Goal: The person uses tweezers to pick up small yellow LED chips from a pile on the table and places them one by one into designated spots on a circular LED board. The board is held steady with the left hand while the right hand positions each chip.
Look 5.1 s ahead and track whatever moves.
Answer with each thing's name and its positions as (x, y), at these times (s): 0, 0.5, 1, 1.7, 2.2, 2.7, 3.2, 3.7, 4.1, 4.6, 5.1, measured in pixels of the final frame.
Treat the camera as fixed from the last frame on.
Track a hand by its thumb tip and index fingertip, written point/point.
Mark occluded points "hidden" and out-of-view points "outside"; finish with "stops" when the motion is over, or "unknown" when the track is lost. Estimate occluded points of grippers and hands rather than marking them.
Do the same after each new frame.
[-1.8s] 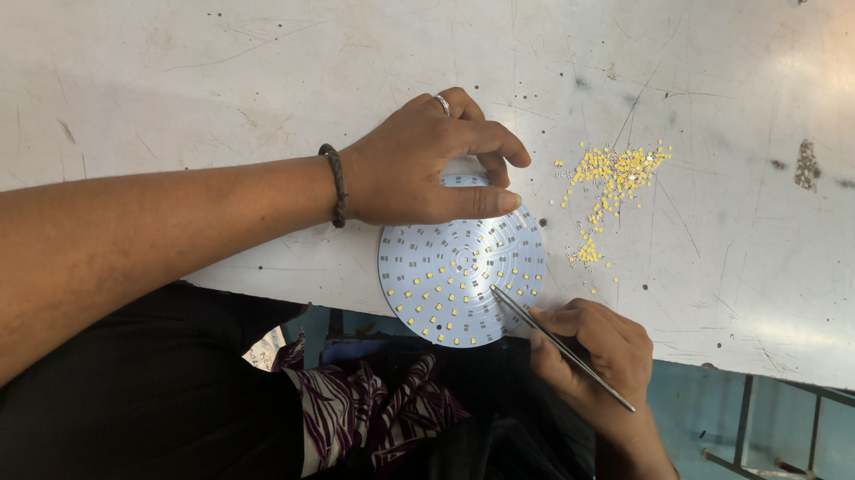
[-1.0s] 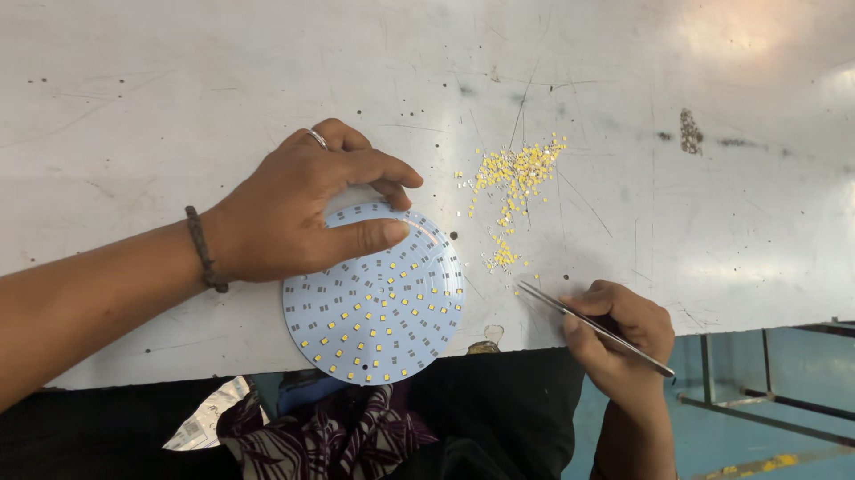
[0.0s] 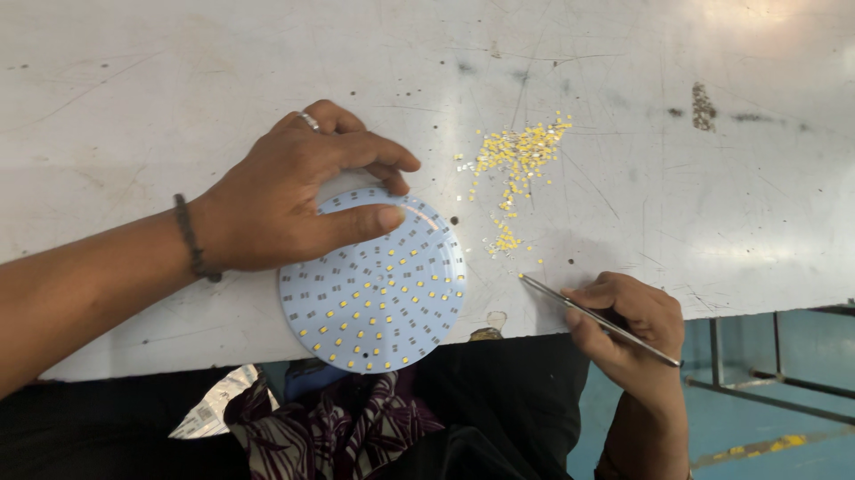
metal tweezers: (601, 321) (473, 360) (470, 351) (632, 344) (625, 328) (630, 344) (563, 337) (556, 332) (524, 377) (477, 367) (609, 345)
round pale blue LED board: (373, 280) (373, 280) (373, 280) (373, 280) (427, 262) (392, 261) stops
yellow LED chip: (520, 276) (402, 295) hidden hidden hidden hidden hidden hidden hidden hidden hidden
yellow LED chip: hidden hidden hidden hidden hidden hidden hidden (498, 268) (456, 310) (413, 298) hidden
left hand: (396, 229)/(408, 172) (400, 222)/(404, 176) (403, 216)/(404, 167) (380, 130)/(367, 99) (376, 110)/(361, 110) (366, 154)/(351, 91) (387, 205)/(389, 132) (384, 207)/(388, 141) (379, 210)/(380, 141) (377, 214)/(378, 146) (380, 191)/(384, 144)
right hand: (572, 310)/(580, 303) (448, 339)/(461, 336) (444, 331)/(459, 328) (621, 334)/(602, 335) (635, 325)/(612, 332) (611, 331)/(601, 319) (545, 316)/(555, 312) (534, 311)/(544, 303) (496, 344)/(511, 343) (446, 341)/(465, 343) (585, 318)/(598, 316)

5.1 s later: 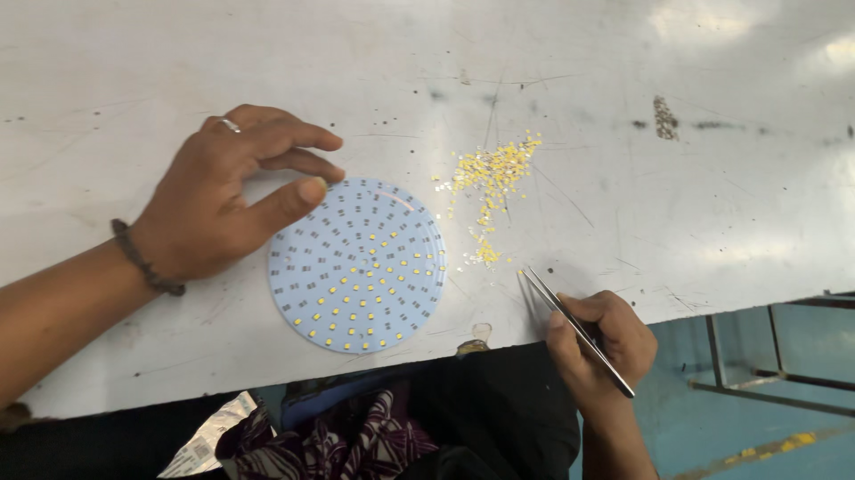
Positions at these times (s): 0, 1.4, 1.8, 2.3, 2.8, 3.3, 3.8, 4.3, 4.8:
metal tweezers: (578, 332) (574, 336) (557, 352) (459, 376) (532, 347) (567, 316) (566, 316) (473, 390) (459, 397)
yellow LED chip: (522, 271) (522, 271) (496, 288) (394, 312) hidden hidden hidden hidden hidden
yellow LED chip: hidden hidden hidden hidden hidden (510, 259) (510, 259) (407, 323) hidden
right hand: (553, 308)/(566, 304) (548, 314)/(563, 311) (527, 325)/(541, 326) (431, 350)/(449, 349) (501, 325)/(511, 322) (544, 296)/(556, 288) (544, 296)/(554, 288) (445, 366)/(460, 362) (432, 371)/(448, 366)

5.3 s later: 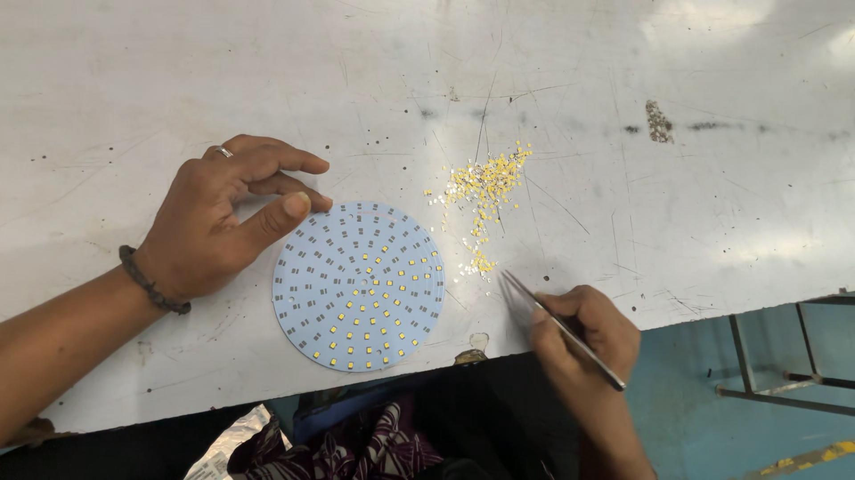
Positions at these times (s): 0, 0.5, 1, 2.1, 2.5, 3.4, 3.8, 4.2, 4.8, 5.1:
metal tweezers: (562, 331) (554, 326) (480, 380) (563, 312) (567, 318) (478, 367) (563, 285) (551, 285) (498, 310) (495, 314)
yellow LED chip: hidden (493, 268) (409, 325) hidden hidden hidden hidden hidden hidden hidden
yellow LED chip: hidden hidden hidden hidden hidden hidden hidden (484, 241) (412, 299) hidden
right hand: (540, 312)/(544, 304) (528, 307)/(537, 298) (452, 362)/(460, 352) (534, 302)/(542, 288) (531, 309)/(532, 296) (444, 357)/(452, 343) (537, 274)/(537, 262) (529, 277)/(530, 263) (474, 320)/(472, 304) (468, 322)/(467, 306)

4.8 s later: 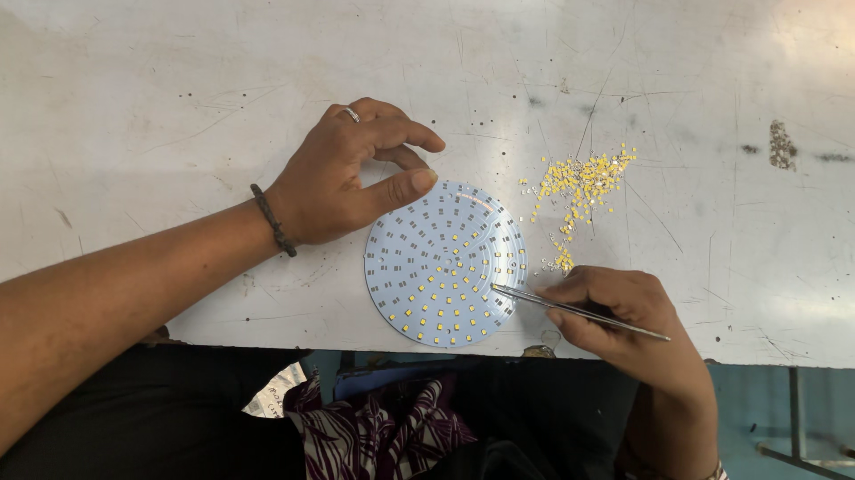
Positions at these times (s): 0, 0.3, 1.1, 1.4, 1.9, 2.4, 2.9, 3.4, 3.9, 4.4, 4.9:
metal tweezers: (581, 312) (578, 316) (627, 292) (626, 291) (684, 275) (566, 383) (570, 372) (636, 325) (609, 347) stops
yellow LED chip: hidden hidden hidden (548, 245) (527, 278) (504, 313) hidden hidden hidden hidden hidden
right hand: (554, 317)/(553, 302) (547, 318)/(548, 303) (601, 280)/(599, 271) (604, 283)/(599, 277) (718, 279)/(704, 290) (538, 358)/(556, 355) (544, 344)/(558, 339) (606, 305)/(610, 297) (575, 331)/(590, 322) (575, 328)/(588, 315) (576, 330)/(586, 322)

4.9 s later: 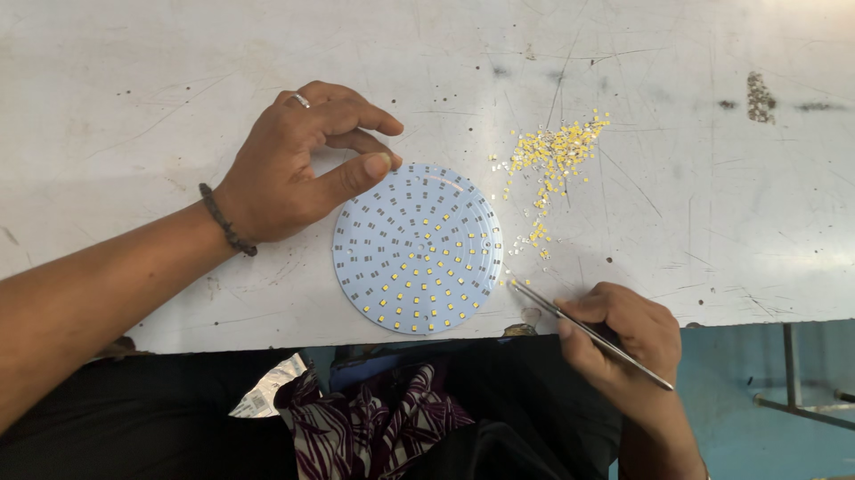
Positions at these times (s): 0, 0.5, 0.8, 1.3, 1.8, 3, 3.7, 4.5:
metal tweezers: (593, 336) (564, 341) (588, 331) (588, 327) (580, 306) (564, 340) (617, 336) (610, 326)
yellow LED chip: (513, 281) (484, 293) (485, 293) (485, 293) (485, 293) (485, 293) hidden hidden
right hand: (555, 320)/(565, 312) (527, 331)/(542, 318) (548, 321)/(560, 308) (552, 318)/(559, 307) (551, 308)/(548, 296) (529, 329)/(545, 318) (584, 323)/(594, 311) (575, 316)/(588, 304)

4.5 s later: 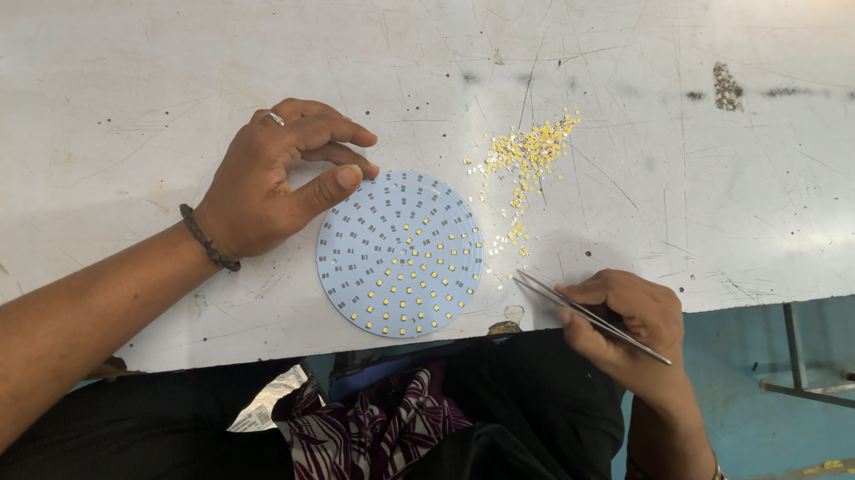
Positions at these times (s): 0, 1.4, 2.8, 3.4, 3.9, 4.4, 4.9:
metal tweezers: (593, 317) (535, 335) (539, 328) (603, 281) (596, 282) (575, 307) (559, 311)
yellow LED chip: (516, 276) (456, 292) hidden hidden hidden hidden hidden
left hand: (363, 185)/(369, 153) (362, 197)/(367, 159) (370, 206)/(378, 163) (370, 198)/(381, 154) stops
right hand: (559, 309)/(571, 296) (500, 327)/(506, 312) (502, 325)/(511, 310) (578, 274)/(577, 261) (572, 273)/(574, 258) (541, 300)/(547, 291) (526, 311)/(538, 299)

